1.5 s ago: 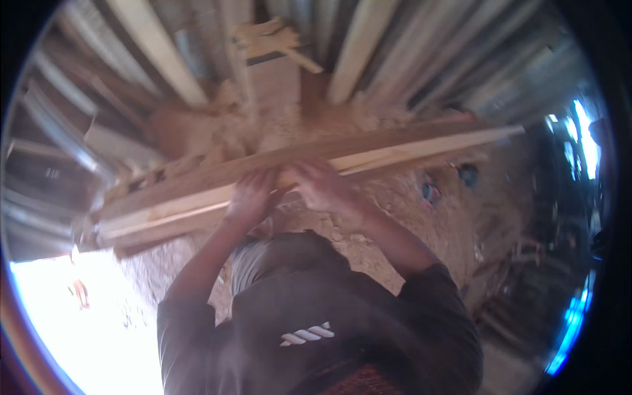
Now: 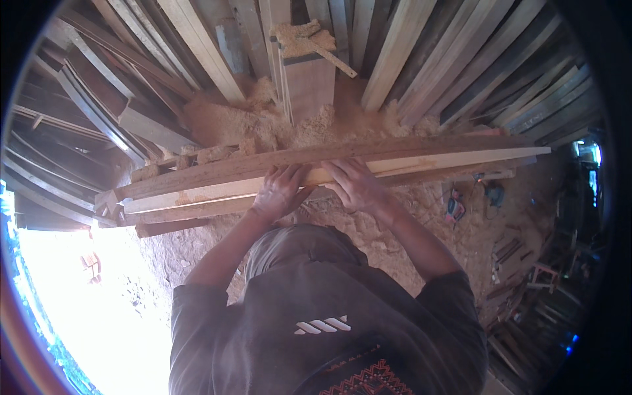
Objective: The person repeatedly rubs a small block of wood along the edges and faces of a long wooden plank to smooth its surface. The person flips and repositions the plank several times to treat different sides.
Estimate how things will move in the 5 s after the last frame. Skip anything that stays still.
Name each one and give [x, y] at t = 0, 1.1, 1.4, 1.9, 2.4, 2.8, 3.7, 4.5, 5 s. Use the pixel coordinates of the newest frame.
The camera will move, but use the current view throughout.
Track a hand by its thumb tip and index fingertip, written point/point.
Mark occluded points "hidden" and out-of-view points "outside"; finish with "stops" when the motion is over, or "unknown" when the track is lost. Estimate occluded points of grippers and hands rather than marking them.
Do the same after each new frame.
long light wooden plank: [318, 175] [236, 192] [218, 197] [217, 197] [219, 195] [215, 196] [222, 196] [227, 193] [279, 186]
left hand: [312, 189]/[307, 165] [203, 208]/[187, 186] [209, 205]/[194, 190] [215, 209]/[198, 189] [212, 208]/[198, 189] [209, 206]/[197, 189] [215, 206]/[205, 190] [213, 205]/[204, 188] [206, 201]/[199, 186]
right hand: [329, 186]/[325, 165] [259, 201]/[260, 176] [224, 206]/[223, 185] [222, 207]/[225, 184] [222, 206]/[227, 185] [217, 205]/[226, 186] [226, 204]/[225, 184] [228, 201]/[232, 182] [321, 189]/[332, 163]

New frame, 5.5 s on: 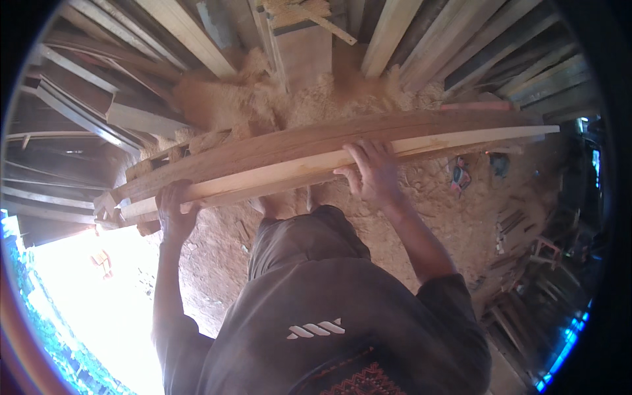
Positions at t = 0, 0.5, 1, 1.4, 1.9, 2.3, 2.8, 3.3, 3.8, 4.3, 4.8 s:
long light wooden plank: [301, 169] [375, 145] [375, 136] [400, 103] [448, 111] [462, 113] [478, 125] [504, 134] [571, 168] [596, 198] [596, 213]
left hand: [208, 201]/[192, 182] [306, 170]/[297, 147] [303, 161]/[288, 141] [266, 136]/[251, 114] [424, 115]/[424, 80] [473, 115]/[459, 95] [475, 133]/[469, 116] [513, 178]/[502, 179] [556, 162]/[547, 151] [580, 196]/[572, 186] [578, 212]/[574, 202]
right hand: [339, 168]/[348, 149] [329, 168]/[335, 145] [361, 186]/[376, 166] [399, 262]/[399, 263] [436, 255]/[433, 255] [466, 249]/[460, 256] [514, 187]/[513, 184] [541, 130]/[538, 116] [571, 167]/[574, 150] [590, 201]/[598, 189] [591, 217]/[600, 206]

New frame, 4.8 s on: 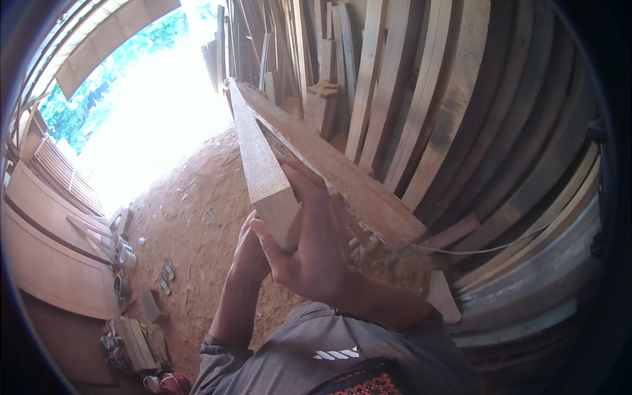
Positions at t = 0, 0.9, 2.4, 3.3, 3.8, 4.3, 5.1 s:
long light wooden plank: [252, 138] [280, 126] [300, 119] [291, 166] [307, 155] [340, 125] [334, 133]
left hand: [268, 206]/[283, 193] [289, 182]/[315, 180] [309, 177]/[335, 172] [368, 286]/[365, 285] [395, 272]/[377, 268] [396, 205]/[358, 185] [333, 179]/[327, 169]
right hand: [258, 226]/[282, 166] [298, 203]/[326, 144] [329, 193]/[356, 134] [377, 282]/[378, 286] [397, 255]/[388, 265] [406, 197]/[372, 233] [399, 198]/[373, 225]

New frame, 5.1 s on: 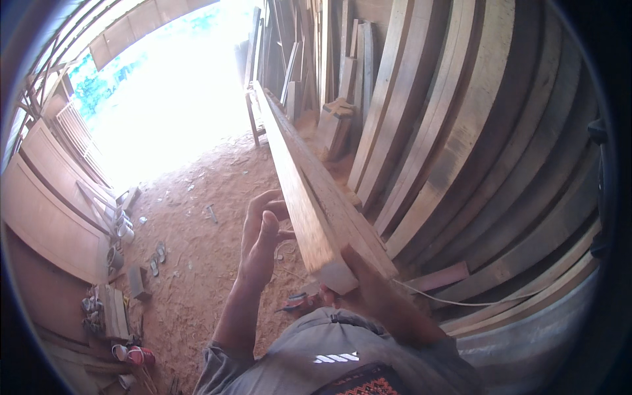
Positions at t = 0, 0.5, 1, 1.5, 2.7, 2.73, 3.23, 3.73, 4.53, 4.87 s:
long light wooden plank: [288, 168] [300, 174] [278, 127] [289, 126] [316, 175] [316, 176] [299, 162] [296, 165] [305, 169] [313, 178]
left hand: [267, 215]/[281, 200] [338, 258]/[331, 237] [222, 194]/[259, 162] [239, 196]/[257, 163] [360, 264]/[350, 249] [359, 262]/[351, 248] [305, 223]/[352, 219] [290, 217]/[341, 212] [317, 224]/[346, 223] [364, 277]/[363, 280]
right hand: [345, 244]/[316, 264] [371, 288]/[378, 255] [338, 224]/[358, 140] [331, 227]/[363, 150] [394, 299]/[410, 281] [394, 300]/[411, 280] [328, 283]/[367, 235] [314, 278]/[350, 226] [336, 277]/[369, 237] [377, 308]/[391, 294]

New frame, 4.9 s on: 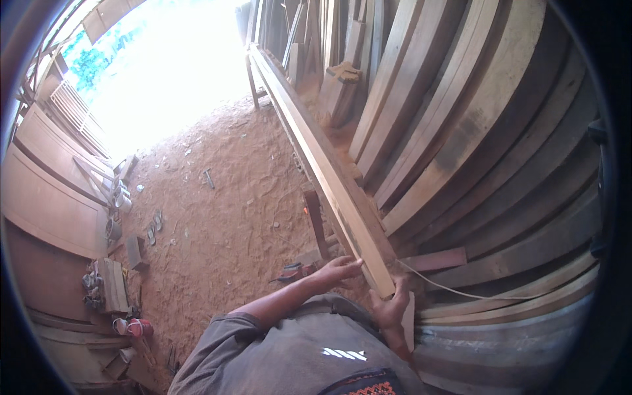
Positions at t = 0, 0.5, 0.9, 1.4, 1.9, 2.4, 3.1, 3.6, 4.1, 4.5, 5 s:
long light wooden plank: [310, 148] [304, 145] [307, 149] [309, 166] [309, 165] [325, 159] [330, 149] [342, 144] [332, 134] [332, 134] [322, 132]
left hand: [359, 259]/[358, 260] [363, 272]/[351, 269] [356, 282]/[352, 285] [341, 315]/[344, 315] [358, 297]/[353, 290] [366, 288]/[361, 289] [306, 300]/[308, 300] [253, 318]/[257, 318] [209, 295]/[215, 298] [221, 269]/[228, 276] [189, 146]/[192, 149]
right hand: [370, 292]/[386, 280] [365, 292]/[378, 274] [364, 301]/[371, 283] [348, 301]/[352, 297] [363, 288]/[365, 292] [400, 304]/[418, 297] [410, 304]/[428, 295] [412, 282]/[433, 269] [276, 188]/[284, 182] [252, 132]/[257, 130] [273, 88]/[280, 84]

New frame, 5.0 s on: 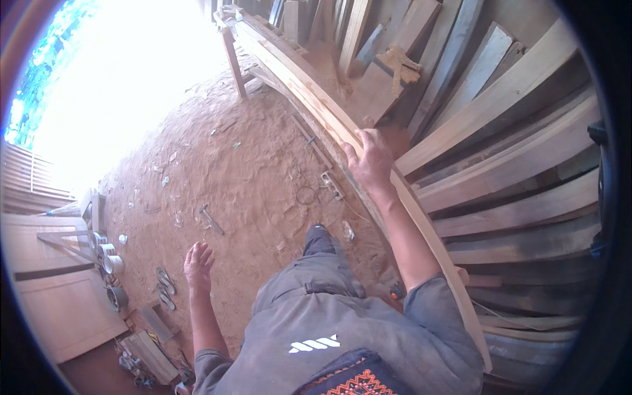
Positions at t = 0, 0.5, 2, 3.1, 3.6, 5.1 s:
long light wooden plank: [375, 160] [347, 167] [325, 167] [290, 145] [288, 143] [322, 154]
left hand: [197, 247]/[200, 243] [232, 245]/[235, 251] [213, 156]/[215, 164] [265, 69]/[273, 58] [267, 68]/[273, 57] [308, 96]/[318, 81]
right hand: [346, 143]/[358, 133] [316, 112]/[328, 106] [302, 101]/[316, 99] [271, 69]/[283, 65] [270, 69]/[283, 64] [326, 106]/[340, 104]

